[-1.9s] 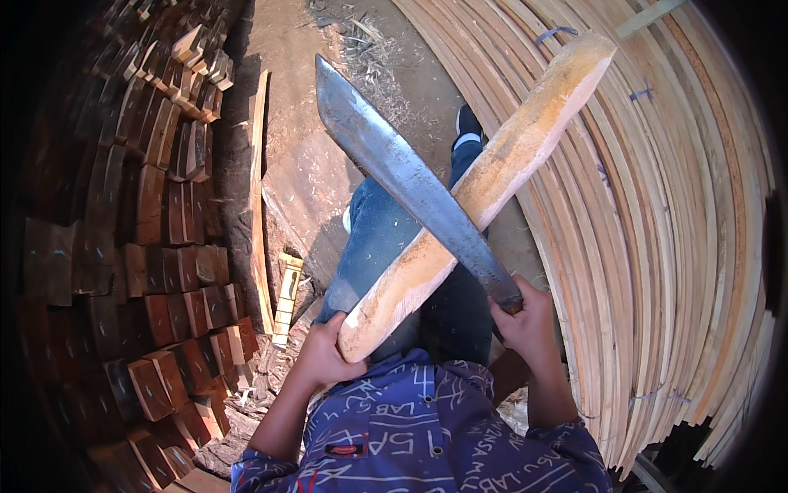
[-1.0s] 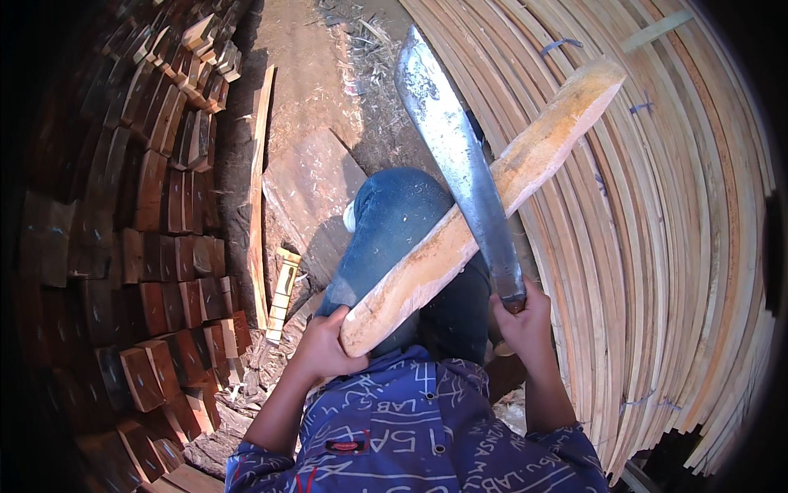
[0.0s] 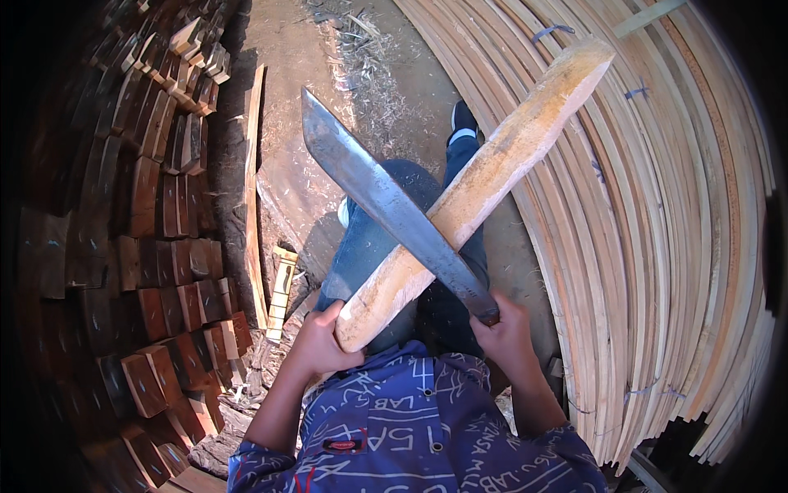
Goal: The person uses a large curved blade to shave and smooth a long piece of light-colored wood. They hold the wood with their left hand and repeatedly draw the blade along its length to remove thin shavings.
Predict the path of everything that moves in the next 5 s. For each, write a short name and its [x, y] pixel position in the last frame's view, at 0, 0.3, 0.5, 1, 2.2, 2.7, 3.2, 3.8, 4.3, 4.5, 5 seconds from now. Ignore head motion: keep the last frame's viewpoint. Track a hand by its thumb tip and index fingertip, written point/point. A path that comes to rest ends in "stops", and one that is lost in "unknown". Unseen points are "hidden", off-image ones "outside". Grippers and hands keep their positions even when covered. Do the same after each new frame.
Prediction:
large curved machete: [399, 213] [508, 147] [467, 173] [447, 183] [469, 165] [408, 199] [474, 166] [529, 153] [497, 161] [445, 194] [403, 221]
long light-colored wooden slat: [473, 197] [472, 195] [478, 202] [474, 198] [475, 193] [474, 194] [475, 202] [477, 199] [477, 196] [476, 200] [457, 171]
left hand: [360, 352]/[356, 316] [361, 351]/[356, 317] [358, 351]/[352, 319] [363, 352]/[352, 321] [361, 351]/[354, 317] [359, 351]/[354, 317] [362, 353]/[352, 318] [357, 352]/[356, 316] [358, 351]/[356, 315] [361, 351]/[354, 316] [362, 329]/[351, 299]
right hand: [475, 311]/[482, 298] [499, 276]/[508, 263] [487, 293]/[496, 278] [497, 297]/[504, 284] [502, 290]/[510, 278] [482, 303]/[491, 292] [497, 289]/[508, 272] [499, 291]/[510, 279] [492, 296]/[503, 286] [475, 315]/[485, 302] [464, 323]/[476, 309]

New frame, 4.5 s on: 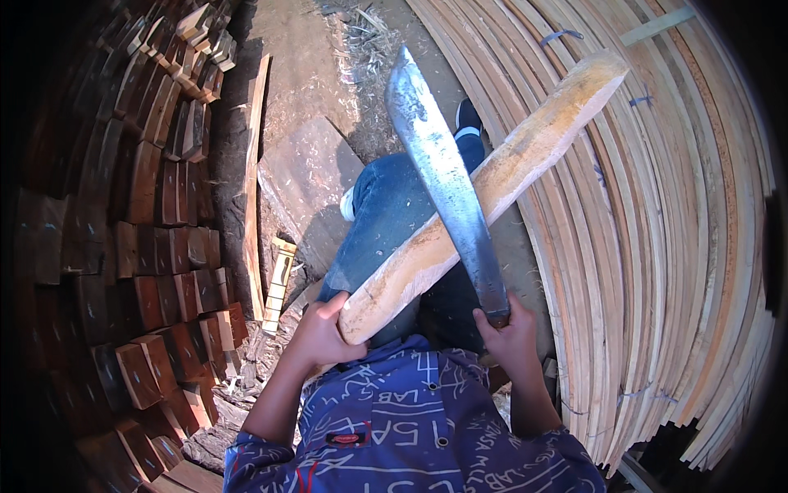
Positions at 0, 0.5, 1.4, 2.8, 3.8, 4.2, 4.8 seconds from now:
large curved machete: [451, 189] [409, 214] [393, 159] [381, 189] [398, 184] [489, 111] [528, 91]
long light-colored wooden slat: [481, 196] [464, 167] [467, 189] [465, 188] [463, 201] [468, 188] [475, 186]
left hand: [362, 344]/[355, 309] [364, 322]/[353, 292] [348, 325]/[357, 304] [367, 326]/[372, 298] stops
right hand: [478, 311]/[488, 298] [467, 318]/[479, 305] [489, 240]/[507, 222] [500, 225]/[508, 212] [513, 228]/[521, 217] [529, 216]/[535, 222] [559, 187]/[564, 191]

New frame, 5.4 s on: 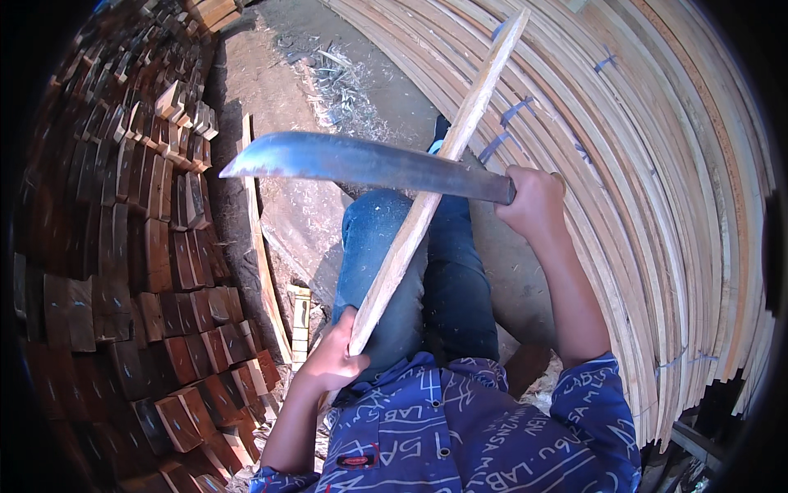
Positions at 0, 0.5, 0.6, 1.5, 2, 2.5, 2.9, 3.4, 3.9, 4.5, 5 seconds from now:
large curved machete: [389, 166] [370, 237] [402, 193] [499, 235] [560, 203] [555, 203] [519, 146] [376, 240] [428, 241] [381, 265] [580, 142]
long light-colored wooden slat: [427, 201] [432, 193] [429, 192] [442, 183] [460, 202] [456, 224] [454, 199] [454, 205] [457, 231] [458, 224] [470, 218]
left hand: [364, 356]/[358, 325] [356, 361]/[361, 322] [352, 362]/[358, 322] [362, 351]/[353, 324] [377, 348]/[353, 320] [377, 361]/[369, 347] [356, 347]/[344, 335] [350, 347]/[345, 329] [362, 352]/[346, 317] [362, 345]/[347, 316] [358, 344]/[344, 313]
right hand: [502, 197]/[511, 193] [483, 224]/[495, 217] [514, 182]/[528, 180] [491, 281]/[497, 291] [519, 285]/[529, 295] [515, 293]/[526, 303] [493, 286]/[505, 297] [481, 289]/[490, 284] [528, 287]/[534, 287] [485, 287]/[491, 284] [580, 245]/[588, 259]

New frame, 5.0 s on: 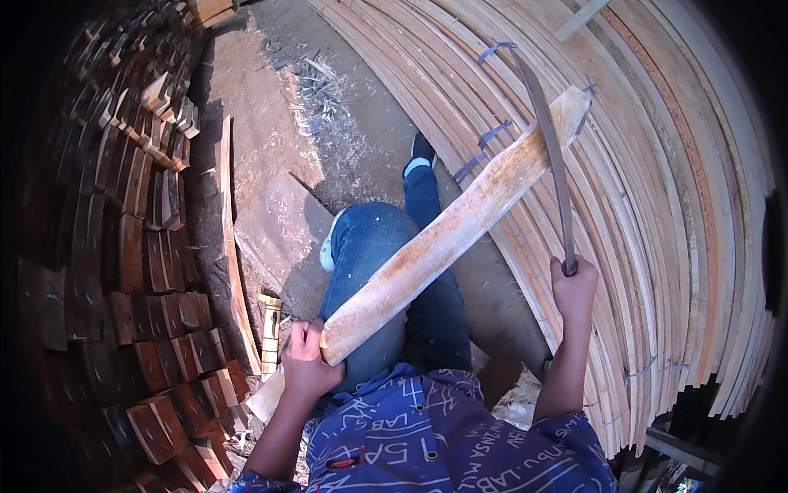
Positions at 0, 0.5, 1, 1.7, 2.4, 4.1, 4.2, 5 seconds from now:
large curved machete: [558, 166] [383, 246] [429, 210] [406, 267] [406, 258] [537, 211] [532, 210] [465, 182]
right hand: [553, 261]/[561, 275] [465, 305]/[474, 302] [486, 301]/[500, 300] [501, 303]/[505, 298] [480, 321]/[489, 318] [508, 318]/[504, 321] [497, 316]/[494, 320] [448, 266]/[455, 242]

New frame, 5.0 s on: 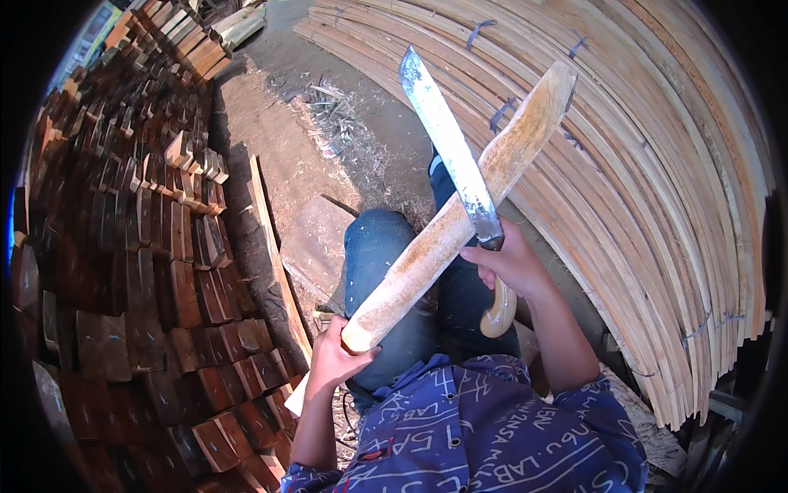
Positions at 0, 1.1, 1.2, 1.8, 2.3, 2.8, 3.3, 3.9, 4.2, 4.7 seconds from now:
large curved machete: [464, 170] [485, 169] [489, 166] [473, 184] [490, 161] [456, 212] [529, 134] [525, 123] [477, 173] [511, 121]
long light-colored wooden slat: [457, 222] [474, 233] [477, 234] [469, 220] [476, 223] [476, 214] [474, 207] [480, 207] [463, 215] [474, 213]
left hand: [378, 354]/[350, 330] [357, 361]/[343, 341] [356, 360]/[345, 340] [357, 368]/[359, 343] [365, 369]/[364, 340] [366, 367]/[369, 336] stops
right hand: [464, 254]/[469, 229] [484, 262]/[489, 242] [492, 262]/[498, 240] [492, 287]/[507, 288] [492, 271]/[504, 248] [511, 289]/[526, 280] [570, 235]/[584, 220] [593, 208]/[612, 207] [538, 260]/[550, 247] [546, 226]/[553, 216]

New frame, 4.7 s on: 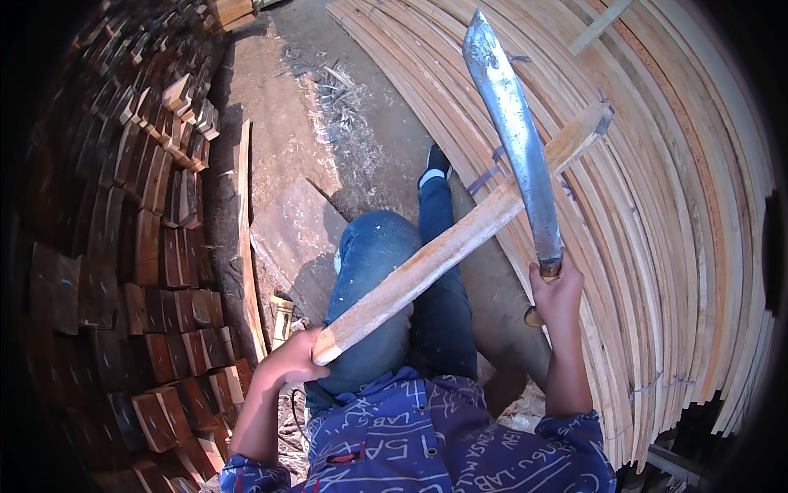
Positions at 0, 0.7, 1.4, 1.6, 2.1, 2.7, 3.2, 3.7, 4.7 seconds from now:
large curved machete: [528, 158] [540, 168] [504, 185] [560, 163] [549, 170] [478, 201] [466, 204] [458, 208] [441, 218]
right hand: [536, 265]/[544, 256] [539, 276]/[548, 262] [517, 291]/[526, 281] [526, 282]/[534, 274] [531, 286]/[539, 275] [515, 305]/[523, 290] [503, 311]/[512, 299] [505, 311]/[515, 297] [489, 319]/[499, 308]

